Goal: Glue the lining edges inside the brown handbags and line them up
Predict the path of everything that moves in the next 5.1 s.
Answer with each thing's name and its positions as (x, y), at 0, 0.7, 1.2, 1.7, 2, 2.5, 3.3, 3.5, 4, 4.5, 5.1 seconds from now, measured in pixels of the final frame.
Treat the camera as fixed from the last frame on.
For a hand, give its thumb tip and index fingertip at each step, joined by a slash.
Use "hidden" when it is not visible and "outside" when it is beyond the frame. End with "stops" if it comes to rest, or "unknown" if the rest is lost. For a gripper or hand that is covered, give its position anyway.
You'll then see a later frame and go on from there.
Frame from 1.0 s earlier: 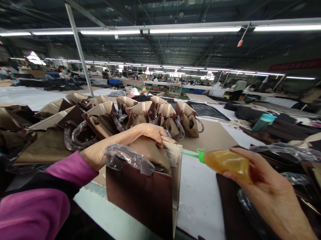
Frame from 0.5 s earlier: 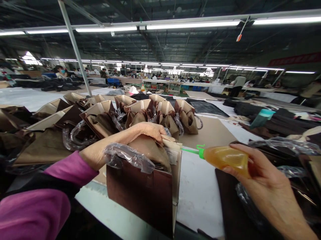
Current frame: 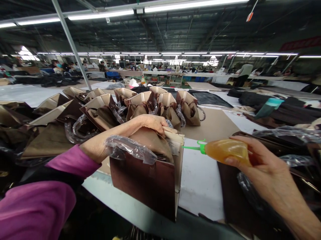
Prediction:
glue squeeze bottle with green nozzle: (226, 151) (217, 179) (209, 190) (209, 173) (194, 164) (184, 156) (185, 168) (185, 170) (184, 173) (182, 191) (185, 208)
brown handbag with beige lining: (147, 170) (148, 170) (149, 171) (142, 154) (133, 172) (132, 175) (131, 180) (131, 179) (131, 181) (132, 180) (133, 178)
left hand: (162, 138)/(162, 138) (163, 139)/(163, 139) (164, 143)/(164, 144) (151, 134)/(153, 136) (140, 149)/(145, 149) (140, 153)/(144, 152) (138, 157)/(145, 154) stops
right hand: (224, 155)/(229, 140) (215, 181)/(214, 167) (207, 195)/(206, 179) (209, 172)/(208, 166) (192, 163)/(195, 159) (183, 156)/(187, 150) (183, 166)/(185, 162) (184, 167)/(185, 163) (182, 172)/(184, 167) (180, 190)/(181, 182) (184, 206)/(183, 193)

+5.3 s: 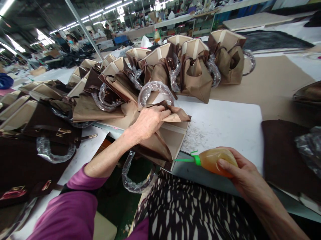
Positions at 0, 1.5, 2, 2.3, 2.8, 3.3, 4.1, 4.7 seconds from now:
glue squeeze bottle with green nozzle: (217, 162) hidden hidden outside outside outside (301, 74) (311, 74)
brown handbag with beige lining: (160, 137) (156, 129) (188, 108) (188, 112) (188, 120) (222, 130) (213, 131) (209, 122)
left hand: (163, 117)/(170, 116) (165, 106)/(169, 108) (216, 138)/(212, 139) unknown

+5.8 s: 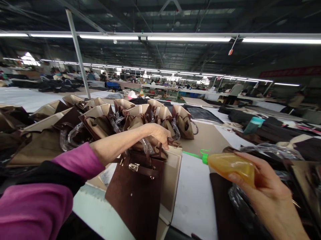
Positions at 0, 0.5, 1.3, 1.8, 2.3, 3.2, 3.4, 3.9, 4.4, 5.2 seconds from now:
glue squeeze bottle with green nozzle: (229, 167) (221, 169) (221, 170) (215, 192) (209, 215) (198, 188) (195, 184) (190, 189) (189, 195) (189, 212)
brown handbag with beige lining: (144, 187) (145, 188) (147, 188) (147, 187) (147, 184) (139, 162) (138, 164) (130, 176) (126, 188) (126, 191)
left hand: (167, 151)/(164, 148) (168, 151)/(165, 149) (169, 153)/(167, 151) (169, 153)/(169, 152) (169, 154)/(168, 151) (154, 162)/(159, 157) (152, 168)/(157, 161) (147, 175)/(152, 172) (140, 191)/(147, 183) (140, 190)/(147, 182)
right hand: (228, 171)/(234, 155) (221, 174)/(223, 159) (220, 174)/(223, 159) (214, 197)/(213, 179) (208, 219)/(205, 202) (198, 189)/(201, 179) (193, 186)/(197, 176) (188, 190)/(191, 181) (189, 193)/(191, 186) (188, 210)/(187, 199)

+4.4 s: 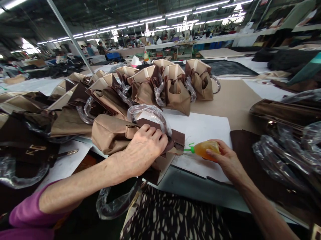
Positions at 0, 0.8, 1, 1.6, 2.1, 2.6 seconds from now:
glue squeeze bottle with green nozzle: (206, 150) (205, 163) (205, 168) (205, 183) (207, 181) (207, 186)
right hand: (206, 148)/(208, 143) (205, 162)/(204, 154) (204, 169)/(204, 157) (203, 183)/(204, 168) (208, 178)/(205, 168) (207, 183)/(204, 172)

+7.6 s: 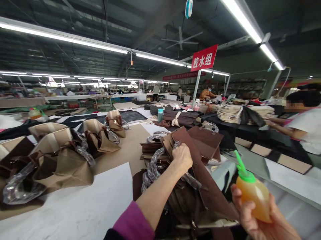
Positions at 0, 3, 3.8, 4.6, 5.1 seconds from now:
glue squeeze bottle with green nozzle: (253, 195) hidden (115, 155) (103, 162) (86, 173)
brown handbag with beige lining: (193, 177) (105, 190) (58, 231) (74, 231) (62, 238)
left hand: (190, 152)/(184, 146) (88, 171)/(79, 165) (64, 220)/(60, 229) outside/(69, 239) outside

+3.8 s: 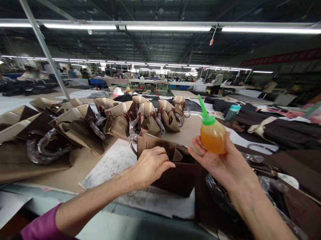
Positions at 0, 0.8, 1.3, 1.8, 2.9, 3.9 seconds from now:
glue squeeze bottle with green nozzle: (213, 136) (205, 137) (196, 140) (193, 131) (198, 143) hidden
brown handbag with beige lining: (168, 165) (169, 171) (158, 169) (159, 169) (170, 175) (147, 188)
left hand: (173, 161)/(166, 165) (159, 169)/(166, 174) (99, 156)/(99, 154) (134, 154)/(140, 158) (143, 143)/(146, 139) (161, 146)/(162, 148)
right hand: (223, 131)/(205, 130) (218, 130)/(200, 130) (201, 132)/(191, 128) (199, 123)/(190, 122) (203, 134)/(199, 131) unknown

